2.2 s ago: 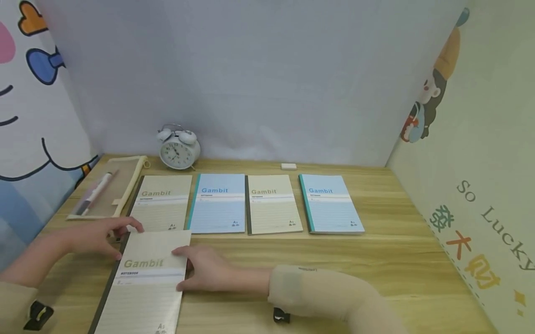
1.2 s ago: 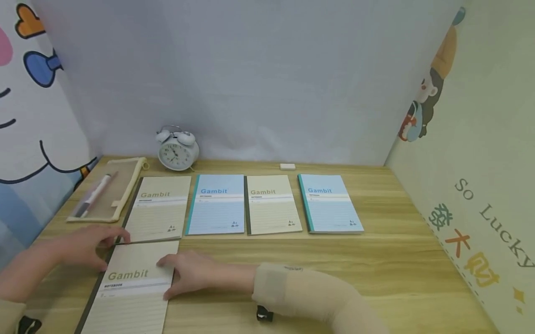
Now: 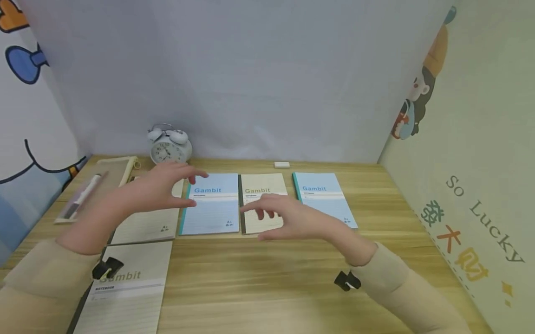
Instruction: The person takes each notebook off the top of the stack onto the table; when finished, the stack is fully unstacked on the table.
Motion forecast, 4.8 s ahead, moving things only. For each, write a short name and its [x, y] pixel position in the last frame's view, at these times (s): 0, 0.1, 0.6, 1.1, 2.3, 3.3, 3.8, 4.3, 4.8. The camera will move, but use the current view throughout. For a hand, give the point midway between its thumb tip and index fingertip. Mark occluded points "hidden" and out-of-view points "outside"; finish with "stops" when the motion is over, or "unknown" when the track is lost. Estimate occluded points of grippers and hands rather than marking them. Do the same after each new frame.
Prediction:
blue Gambit notebook: [324, 198] [324, 198] [324, 198] [324, 198] [324, 200] [325, 192] [320, 183] [310, 173] [294, 167]
left hand: [203, 189] [213, 187] [264, 188] [295, 198] [300, 199] [300, 185] [292, 174] [283, 161] [268, 153]
right hand: [248, 222] [262, 217] [316, 192] [328, 187] [327, 197] [332, 189] [331, 179] [322, 171] [309, 168]

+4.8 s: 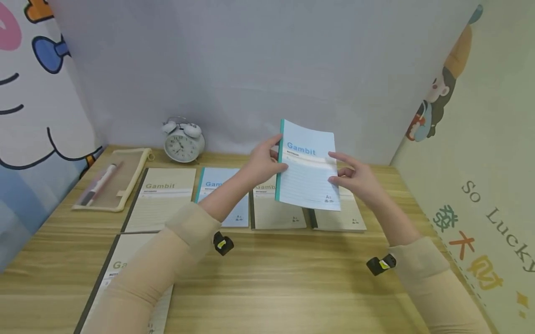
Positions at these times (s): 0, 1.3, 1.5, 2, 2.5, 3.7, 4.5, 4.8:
blue Gambit notebook: [308, 165] [257, 204] [250, 220] [226, 259] [221, 277] [226, 283] stops
left hand: [280, 150] [227, 186] [219, 200] [205, 230] [201, 250] [207, 228] [275, 183] [301, 183]
right hand: [322, 166] [277, 197] [269, 207] [248, 237] [242, 257] [256, 236] [329, 179] [344, 173]

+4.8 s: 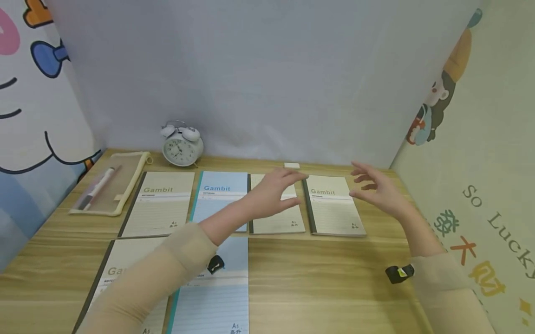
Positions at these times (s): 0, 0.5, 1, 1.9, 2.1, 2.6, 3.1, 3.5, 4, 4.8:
beige Gambit notebook: [334, 204] [334, 204] [333, 203] [334, 203] [335, 203] [338, 201] [338, 201] [334, 203] [328, 208] [304, 255]
left hand: [300, 187] [308, 189] [315, 202] [313, 203] [312, 200] [310, 191] [311, 186] [308, 185] [302, 187] [277, 229]
right hand: [343, 177] [342, 188] [337, 198] [338, 200] [339, 199] [346, 194] [347, 189] [344, 187] [340, 190] [318, 225]

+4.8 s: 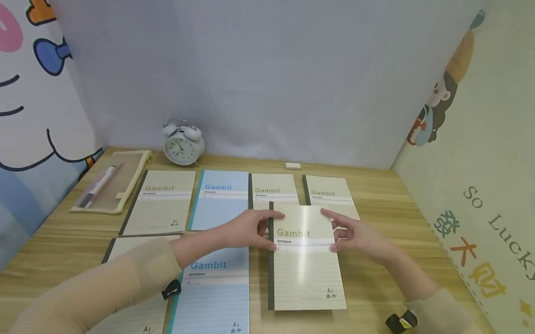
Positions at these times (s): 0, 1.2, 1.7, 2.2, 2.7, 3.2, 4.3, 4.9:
beige Gambit notebook: [305, 254] [293, 283] stops
beige Gambit notebook: [331, 199] [331, 199] [331, 199] [331, 199] [331, 199] [331, 199] [335, 202] [343, 198]
left hand: [278, 228] [265, 258] [272, 235] [293, 203] [306, 196] [308, 197] [310, 198] [319, 193]
right hand: [319, 225] [302, 254] [304, 241] [329, 200] [339, 186] [338, 194] [341, 197] [351, 190]

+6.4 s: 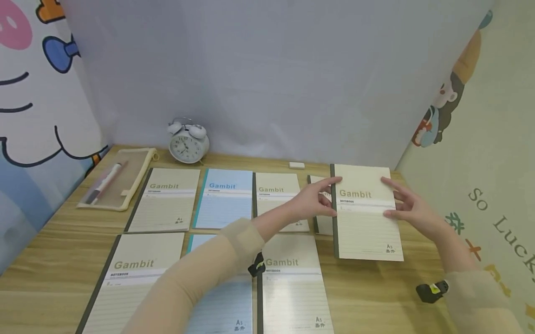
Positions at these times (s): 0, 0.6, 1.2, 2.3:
beige Gambit notebook: [366, 211] [370, 247] [364, 273] [362, 284]
left hand: [333, 194] [334, 225] [327, 248] [317, 259]
right hand: [372, 193] [375, 221] [369, 243] [362, 255]

